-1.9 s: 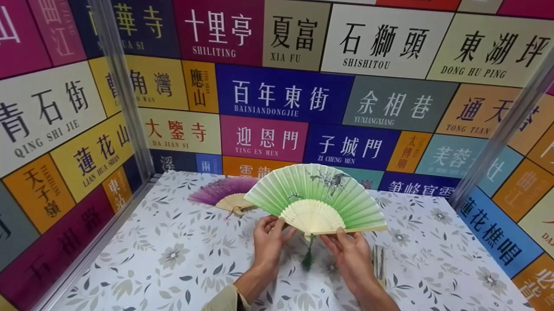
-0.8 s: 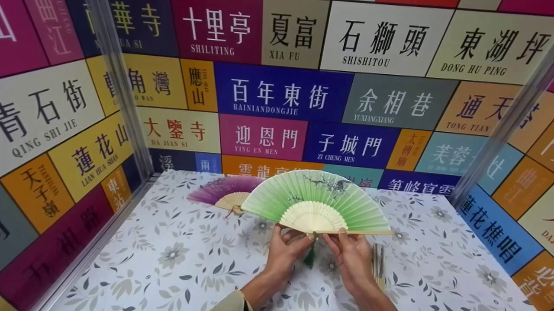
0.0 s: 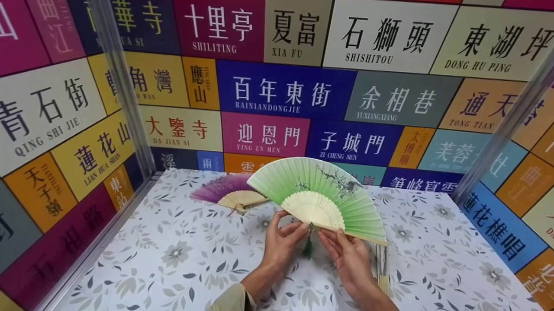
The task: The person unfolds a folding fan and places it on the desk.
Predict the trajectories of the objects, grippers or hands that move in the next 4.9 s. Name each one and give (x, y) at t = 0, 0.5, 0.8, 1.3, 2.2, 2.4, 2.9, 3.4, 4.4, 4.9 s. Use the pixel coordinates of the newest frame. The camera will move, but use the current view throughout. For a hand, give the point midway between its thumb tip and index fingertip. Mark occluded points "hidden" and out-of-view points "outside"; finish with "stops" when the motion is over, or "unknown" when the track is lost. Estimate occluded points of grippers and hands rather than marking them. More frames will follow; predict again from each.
green folding fan with tassel: (318, 194) (311, 196) (316, 196) (322, 197) (332, 205) (332, 206) (343, 210) stops
white folding fan with red blossoms: hidden (351, 252) (351, 252) (349, 267) (334, 273) (333, 270) (324, 236) (315, 213) stops
left hand: (306, 215) (300, 210) (305, 210) (308, 206) (312, 211) (310, 213) (321, 223) (318, 214) stops
right hand: (342, 224) (341, 251) (361, 266) (354, 273) (338, 273) (336, 265) (328, 232) (322, 219) (326, 222) (329, 220)

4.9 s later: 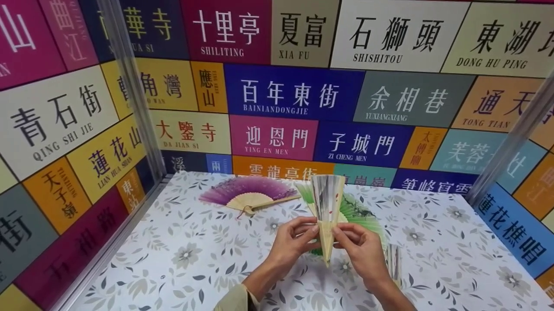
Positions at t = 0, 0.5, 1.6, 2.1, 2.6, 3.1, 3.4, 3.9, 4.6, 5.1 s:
white folding fan with red blossoms: (327, 213) (328, 212) (331, 209) (331, 207) (332, 206) stops
right hand: (338, 222) (342, 222) (346, 223) (347, 222) (348, 221) (349, 220) (350, 220) (351, 220) (354, 220) (356, 219)

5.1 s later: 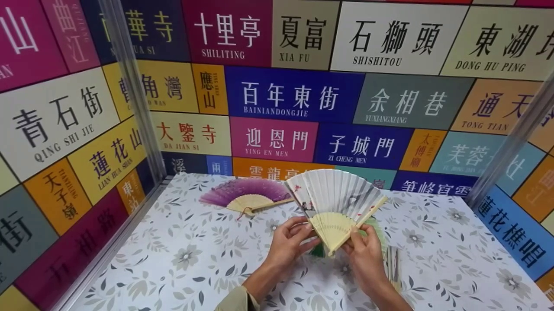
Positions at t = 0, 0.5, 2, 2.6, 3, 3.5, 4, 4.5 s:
left hand: (317, 219) (316, 219) (314, 219) (313, 217) (311, 216) (308, 215) stops

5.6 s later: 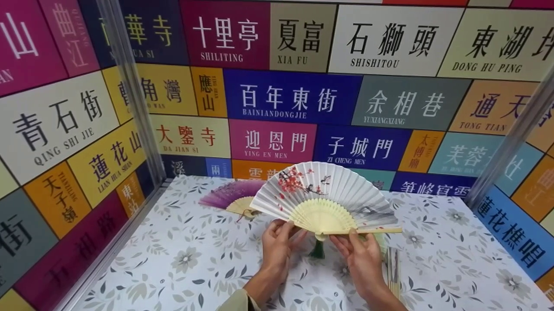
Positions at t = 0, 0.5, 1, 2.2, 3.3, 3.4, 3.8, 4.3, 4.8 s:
white folding fan with red blossoms: (325, 197) (323, 197) (325, 200) (318, 195) (255, 219) (250, 224) (241, 237) (238, 243) (237, 246)
white folding fan with ink painting: (393, 272) (393, 272) (393, 272) (393, 272) (393, 272) (393, 272) (393, 281) (388, 281) (382, 277)
left hand: (299, 213) (297, 213) (305, 218) (307, 217) (250, 244) (244, 247) (234, 257) (230, 268) (226, 272)
right hand: (356, 221) (355, 222) (358, 223) (349, 224) (388, 252) (389, 254) (397, 258) (394, 255) (387, 245)

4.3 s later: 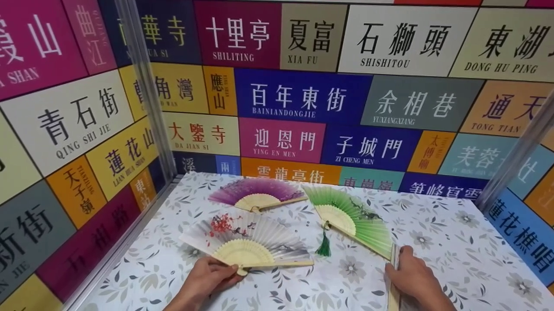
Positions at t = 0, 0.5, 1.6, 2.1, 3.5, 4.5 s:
white folding fan with ink painting: (394, 279) (388, 275) (368, 241) (350, 225) (340, 217) (341, 215)
left hand: (238, 262) (234, 266) (314, 231) (342, 214) (341, 217) (338, 217)
right hand: (401, 255) (394, 245) (373, 220) (359, 210) (349, 216) (353, 217)

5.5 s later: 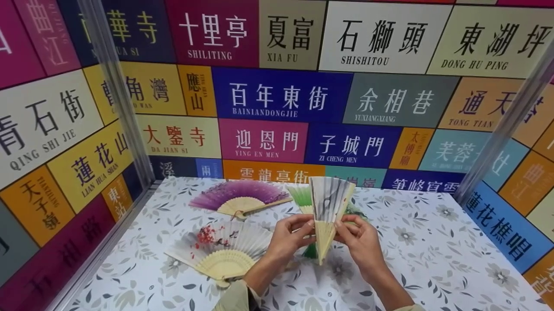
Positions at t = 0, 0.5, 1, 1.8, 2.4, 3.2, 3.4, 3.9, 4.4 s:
right hand: (342, 216) (344, 216) (347, 216) (349, 214) (351, 214) (353, 214) (353, 214) (356, 213) (358, 214)

